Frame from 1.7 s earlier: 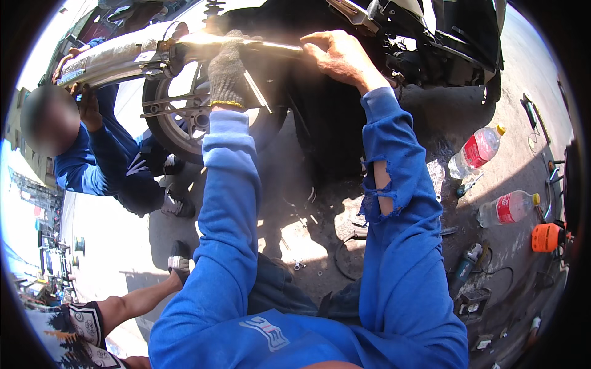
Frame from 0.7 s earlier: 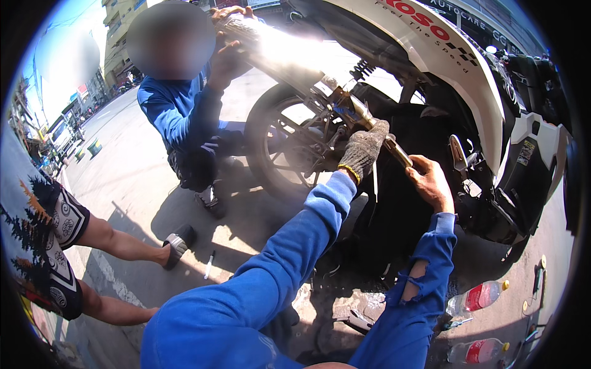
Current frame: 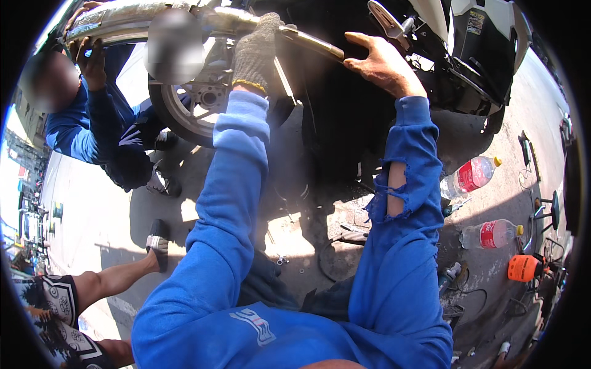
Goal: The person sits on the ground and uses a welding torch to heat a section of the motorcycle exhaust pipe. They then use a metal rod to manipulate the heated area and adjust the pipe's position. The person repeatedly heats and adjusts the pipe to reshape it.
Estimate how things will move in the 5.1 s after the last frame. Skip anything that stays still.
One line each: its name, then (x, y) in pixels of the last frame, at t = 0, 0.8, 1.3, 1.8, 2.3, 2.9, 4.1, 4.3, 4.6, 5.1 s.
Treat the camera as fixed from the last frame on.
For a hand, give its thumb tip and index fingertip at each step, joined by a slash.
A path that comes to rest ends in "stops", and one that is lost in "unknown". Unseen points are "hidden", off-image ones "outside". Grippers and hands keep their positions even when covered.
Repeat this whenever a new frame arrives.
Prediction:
chrome exhaust muffler with pipe: (208, 20) (198, 17) (197, 17) (190, 19) (196, 17) (329, 50) (195, 33) (195, 33) (195, 33) (335, 54)
thin welding rods: (283, 77) (276, 76) (275, 77) (255, 88) (213, 174) (262, 314) hidden hidden hidden hidden
left hand: (275, 29)/(278, 19) (266, 18)/(281, 22) (274, 27)/(275, 21) (262, 39)/(260, 35) (203, 221)/(213, 189) (248, 316)/(252, 309) (223, 199)/(243, 175) (246, 200)/(257, 175) (261, 200)/(264, 172) (282, 68)/(285, 50)
right hand: (343, 61)/(346, 32) (316, 54)/(321, 40) (344, 67)/(338, 62) (336, 63)/(328, 55) (343, 52)/(330, 47) (345, 53)/(320, 47) (527, 224)/(517, 176) (526, 242)/(521, 213) (535, 249)/(534, 223) (358, 77)/(365, 51)

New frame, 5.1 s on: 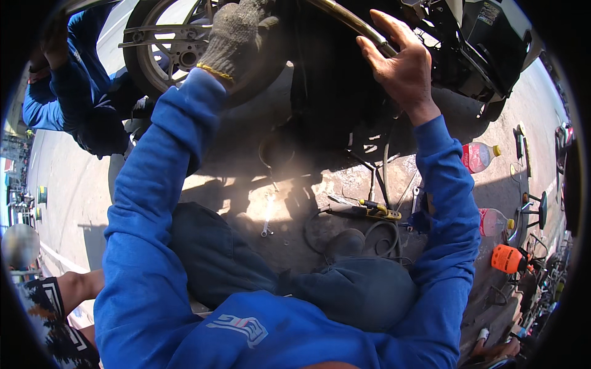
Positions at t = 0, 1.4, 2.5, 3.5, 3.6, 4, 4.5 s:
chrome exhaust muffler with pipe: (337, 13) outside outside outside outside outside outside
right hand: (362, 40)/(374, 14) (316, 18)/(325, 0) (326, 18)/(330, 0) (323, 16)/(329, 0) (322, 17)/outside (265, 5)/outside (230, 11)/(244, 18)

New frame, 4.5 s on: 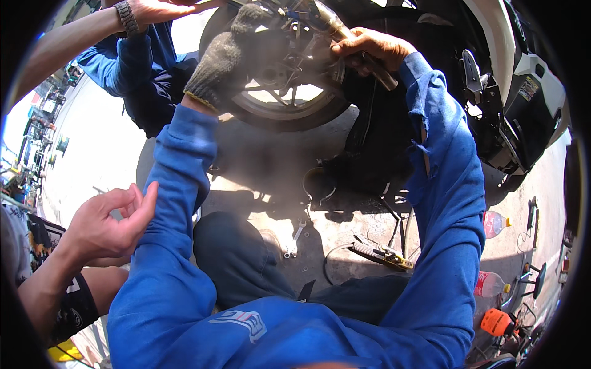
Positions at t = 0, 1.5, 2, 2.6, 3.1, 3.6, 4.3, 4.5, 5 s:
chrome exhaust muffler with pipe: (300, 13) (323, 19) (311, 5) (289, 14) outside (292, 2) (312, 23) (319, 31) (325, 32)
left hand: (194, 44)/(219, 34) outside (285, 4)/outside (311, 13)/(335, 2) (321, 13)/(339, 9) (310, 18)/(335, 8) (323, 12)/(325, 0) (330, 15)/(326, 2) (336, 42)/(320, 16)
right hand: (332, 49)/(338, 57) (361, 68)/(361, 59) (366, 75)/(372, 75) (362, 81)/(359, 92) (360, 88)/(367, 86) (359, 92)/(361, 85) (356, 79)/(369, 79) (356, 77)/(368, 74) (345, 93)/(348, 94)

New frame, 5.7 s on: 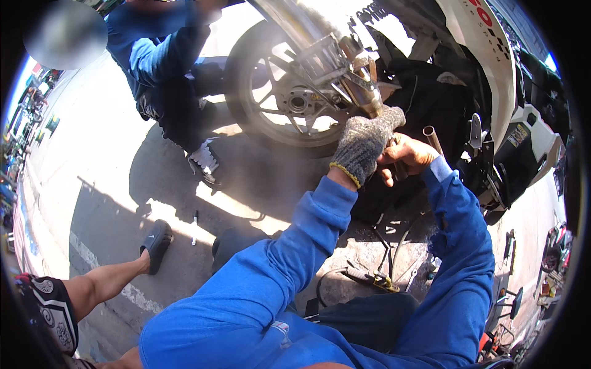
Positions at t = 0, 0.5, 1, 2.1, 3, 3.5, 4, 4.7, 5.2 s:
chrome exhaust muffler with pipe: (337, 60) (337, 62) (360, 82) (355, 71) (340, 67) (358, 73) (354, 89) (362, 96) (372, 77)
left hand: (401, 132)/(400, 120) (396, 129)/(394, 123) (407, 127)/(407, 121) (328, 58)/(355, 55) (263, 39)/(320, 33) (323, 60)/(328, 42) (273, 47)/(267, 28) (298, 45)/(288, 24) (308, 36)/(302, 24)
right hand: (380, 154)/(377, 161) (367, 149)/(366, 149) (369, 144)/(371, 133) (385, 151)/(381, 138) (363, 146)/(362, 132) (380, 156)/(366, 150) (377, 167)/(364, 163) (376, 152)/(372, 142) (409, 158)/(404, 125)

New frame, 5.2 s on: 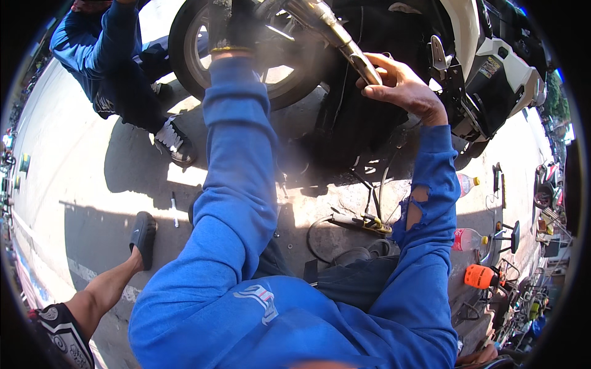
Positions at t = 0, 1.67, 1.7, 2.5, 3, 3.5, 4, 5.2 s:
chrome exhaust muffler with pipe: (309, 11) (291, 12) (290, 12) (270, 28) (294, 44) (293, 40) (293, 48) outside
left hand: outside (246, 5)/outside (249, 6)/outside (285, 16)/(284, 11) (289, 24)/(290, 19) (276, 19)/(285, 17) (266, 31)/(278, 29) (277, 26)/(271, 11)
right hand: (365, 82)/(356, 53) (330, 69)/(344, 63) (330, 70)/(343, 64) (317, 95)/(326, 86) (318, 98)/(323, 93) (323, 88)/(339, 80) (321, 104)/(327, 100) (352, 55)/(359, 39)

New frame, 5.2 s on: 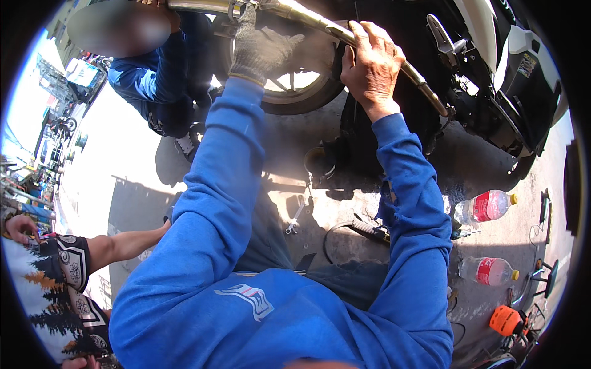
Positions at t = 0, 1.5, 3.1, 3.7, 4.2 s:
chrome exhaust muffler with pipe: (268, 6) outside (344, 20) (334, 19) outside
left hand: (281, 33)/(283, 19) (284, 6)/(295, 5) (362, 41)/(373, 33) (368, 30)/(370, 31) (353, 32)/(355, 27)
right hand: (348, 50)/(348, 32) (372, 34)/(354, 28) (380, 54)/(387, 41) (377, 54)/(385, 38) (377, 58)/(386, 43)

